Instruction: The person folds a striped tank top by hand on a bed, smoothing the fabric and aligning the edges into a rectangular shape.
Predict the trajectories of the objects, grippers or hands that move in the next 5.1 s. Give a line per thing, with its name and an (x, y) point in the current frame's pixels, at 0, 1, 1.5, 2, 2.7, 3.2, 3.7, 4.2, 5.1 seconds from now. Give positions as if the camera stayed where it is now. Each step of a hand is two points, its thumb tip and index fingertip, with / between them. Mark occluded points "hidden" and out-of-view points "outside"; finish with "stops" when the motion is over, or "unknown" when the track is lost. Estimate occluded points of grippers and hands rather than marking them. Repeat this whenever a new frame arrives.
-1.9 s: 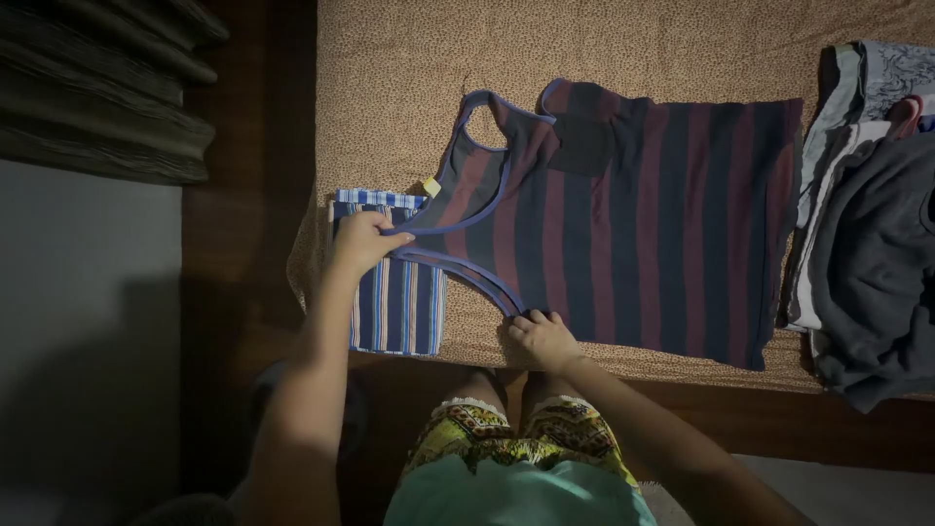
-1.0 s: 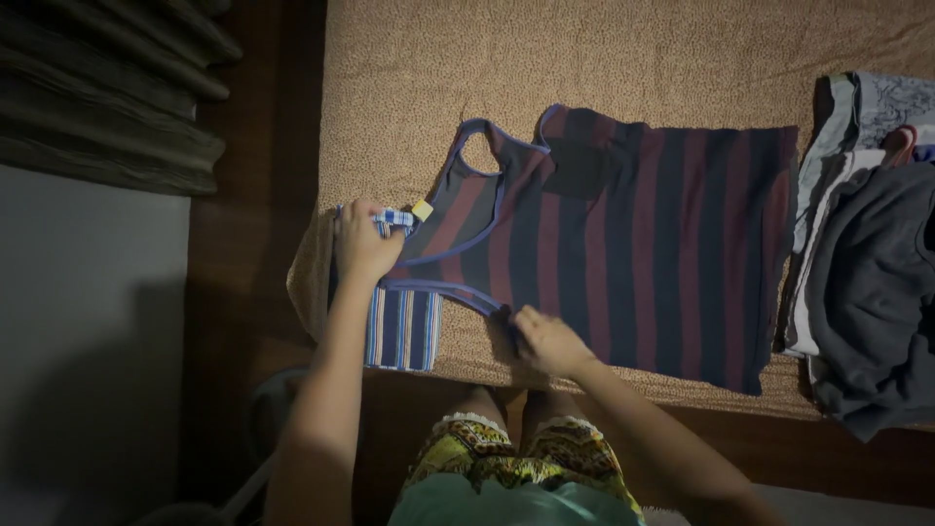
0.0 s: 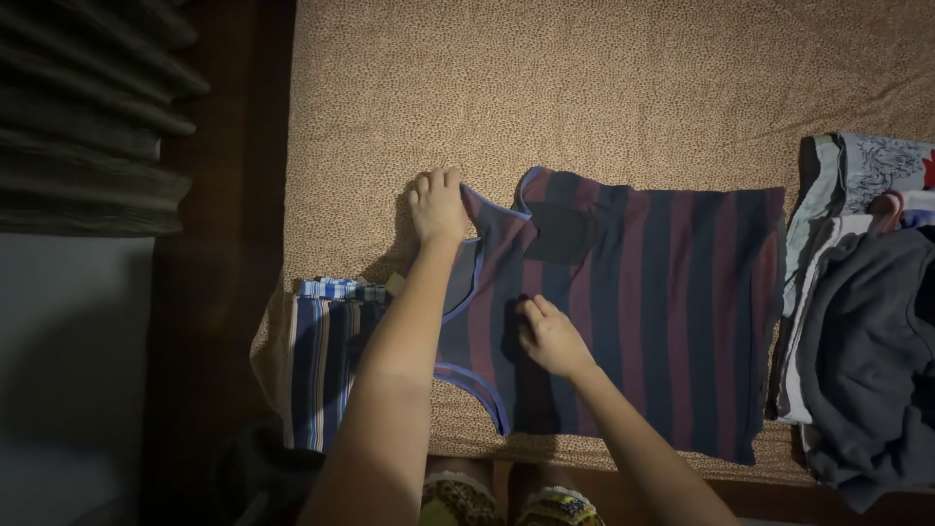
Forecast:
navy and maroon striped tank top: (579, 307) (579, 319) (580, 326) (575, 319) (563, 309) (554, 292) (562, 296) (565, 302) (551, 306)
left hand: (455, 205)/(453, 173) (388, 218)/(362, 198) (380, 361)/(351, 371) (365, 356)/(346, 355) (462, 411)/(453, 402) (501, 424)/(486, 413) (515, 431)/(497, 438) (505, 430)/(495, 456) (502, 441)/(490, 443)
right hand: (523, 331)/(520, 309) (495, 375)/(492, 342) (511, 415)/(507, 387) (505, 424)/(504, 393) (553, 421)/(560, 398) (688, 434)/(712, 421) (714, 446)/(729, 452) (730, 457)/(737, 467) (708, 454)/(725, 465)

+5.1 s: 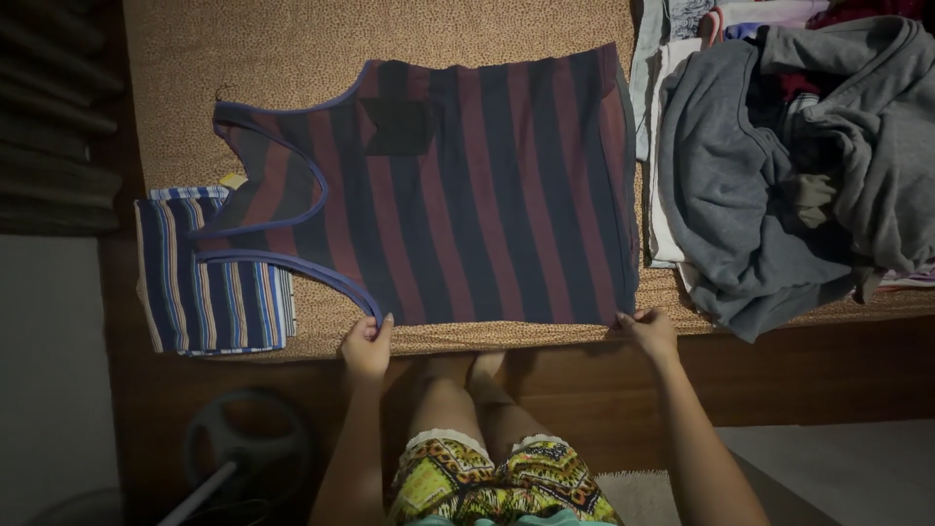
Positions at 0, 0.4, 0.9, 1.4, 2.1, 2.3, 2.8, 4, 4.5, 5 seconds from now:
navy and maroon striped tank top: (430, 196) (436, 199) (436, 201) (428, 190) (439, 196) (439, 197) (437, 202) (437, 213) (435, 196) (437, 196)
left hand: (389, 318)/(381, 325) (398, 328)/(379, 328) (449, 273)/(448, 244) (481, 257)/(487, 209) (402, 312)/(379, 311) (402, 306)/(385, 314) (397, 327)/(389, 342) (428, 162)/(423, 143) (391, 89)/(376, 68) (390, 64)/(385, 57)
right hand: (620, 315)/(638, 322) (624, 318)/(642, 321) (619, 243)/(635, 240) (628, 231)/(641, 236) (615, 305)/(620, 307) (622, 320)/(620, 322) (631, 327)/(628, 329) (596, 105)/(618, 93) (611, 87)/(631, 74) (617, 69)/(621, 48)

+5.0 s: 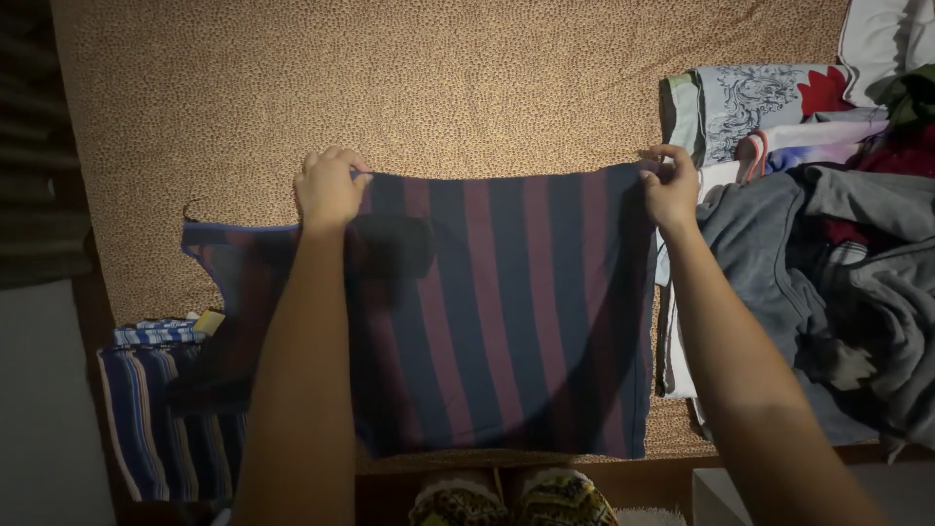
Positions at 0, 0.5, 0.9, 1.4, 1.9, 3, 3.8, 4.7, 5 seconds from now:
navy and maroon striped tank top: (430, 313) (427, 311) (428, 313) (428, 321) (436, 330) (446, 331) (437, 328) stops
left hand: (369, 180)/(363, 172) (369, 180)/(365, 172) (393, 233)/(372, 199) (460, 341)/(448, 310) (454, 386)/(437, 348) (398, 443)/(361, 442) (402, 476)/(387, 473) (384, 483)/(376, 510) (387, 479)/(377, 502)
right hand: (644, 173)/(651, 152) (643, 174)/(649, 159) (642, 218)/(670, 199) (648, 264)/(656, 259) (656, 282)/(668, 280) (654, 343)/(668, 345) (650, 430)/(660, 442) (652, 450)/(662, 464) (647, 450)/(661, 465)

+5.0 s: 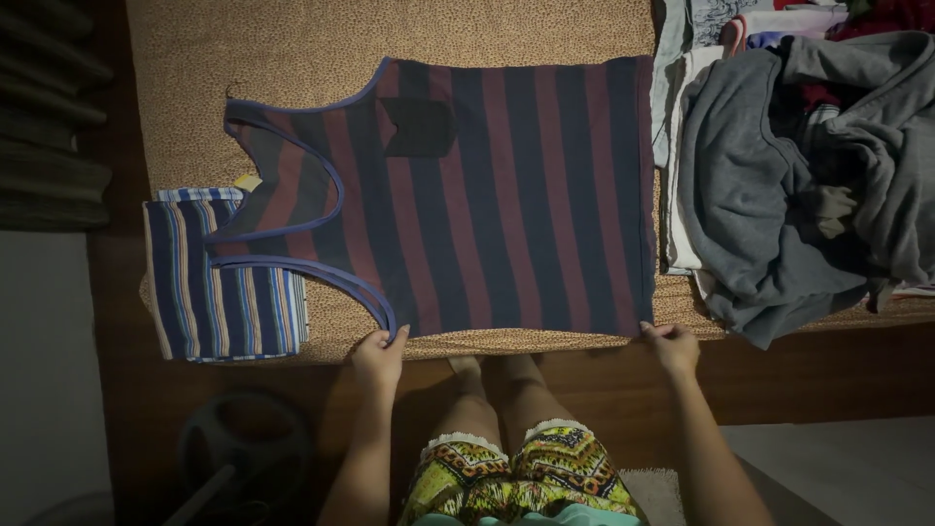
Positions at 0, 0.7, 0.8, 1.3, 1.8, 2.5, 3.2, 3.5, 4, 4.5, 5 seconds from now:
navy and maroon striped tank top: (447, 199) (448, 195) (449, 192) (448, 187) (435, 182) (438, 181) (464, 207) (466, 239) (458, 268) (452, 279) (446, 281)
left hand: (406, 330)/(396, 353) (441, 323)/(435, 322) (438, 321)/(430, 322) (425, 187)/(416, 181) (420, 87)/(418, 56) (395, 72)/(392, 59) (388, 174)/(400, 164) (401, 252)/(408, 244) (399, 318)/(407, 313) (400, 345)/(406, 336) (402, 360)/(402, 344)
right hand: (643, 325)/(657, 338) (590, 310)/(594, 292) (596, 310)/(600, 295) (636, 157)/(643, 151) (616, 72)/(608, 41) (637, 64)/(644, 54) (687, 196)/(680, 174) (672, 271)/(662, 246) (660, 328)/(642, 307) (653, 343)/(637, 323) (650, 350)/(636, 331)

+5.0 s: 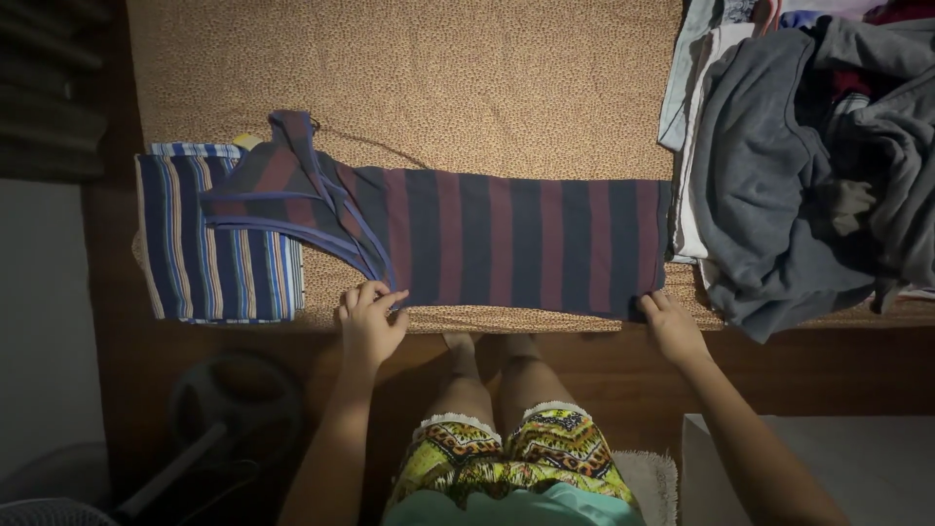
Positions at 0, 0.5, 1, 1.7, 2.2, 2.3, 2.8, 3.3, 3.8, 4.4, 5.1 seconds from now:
left hand: (402, 313)/(403, 298) (410, 295)/(392, 304) (398, 301)/(385, 307) (435, 225)/(416, 205) (455, 191)/(435, 174) (455, 191)/(437, 175) (475, 191)/(472, 173) (532, 246)/(531, 202) (522, 240)/(509, 206) (556, 317)/(560, 304) (554, 318)/(555, 310)
right hand: (654, 322)/(641, 302) (647, 306)/(658, 315) (654, 309)/(664, 317) (648, 238)/(659, 228) (638, 187)/(641, 178) (639, 187)/(642, 179) (636, 194)/(648, 176) (558, 236)/(562, 202) (634, 225)/(648, 198) (638, 336)/(645, 310) (646, 337)/(647, 320)

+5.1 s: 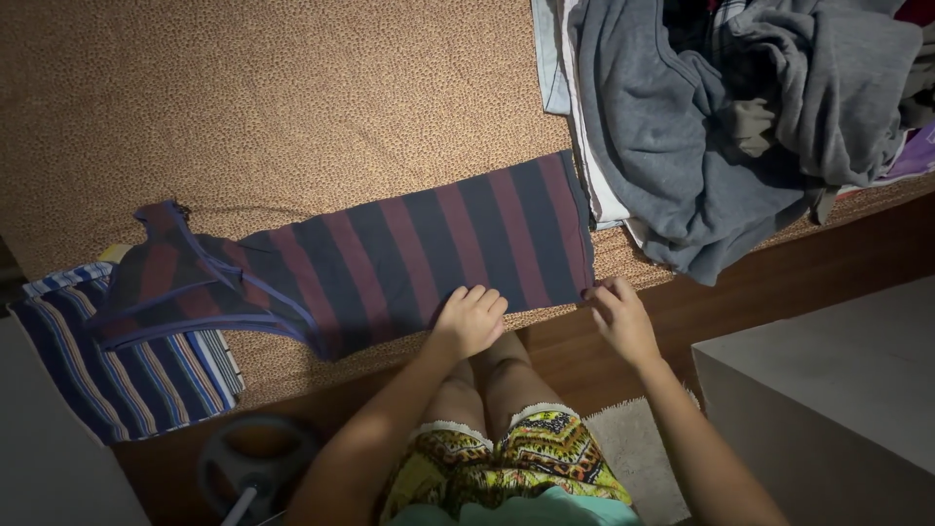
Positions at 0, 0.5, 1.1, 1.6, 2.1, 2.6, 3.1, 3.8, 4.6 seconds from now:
left hand: (497, 319)/(495, 312) (486, 317)/(488, 310) (467, 319)/(475, 312) (455, 321)/(452, 319) (394, 341)/(390, 326) (363, 346)/(361, 341) (352, 330)/(340, 333) (356, 322)/(347, 309) (320, 219)/(306, 209)
right hand: (593, 311)/(589, 295) (574, 310)/(572, 295) (567, 312)/(567, 290) (565, 310)/(543, 289) (510, 317)/(506, 298) (507, 312)/(497, 298) (454, 312)/(440, 302) (429, 265)/(412, 239) (452, 186)/(451, 174)

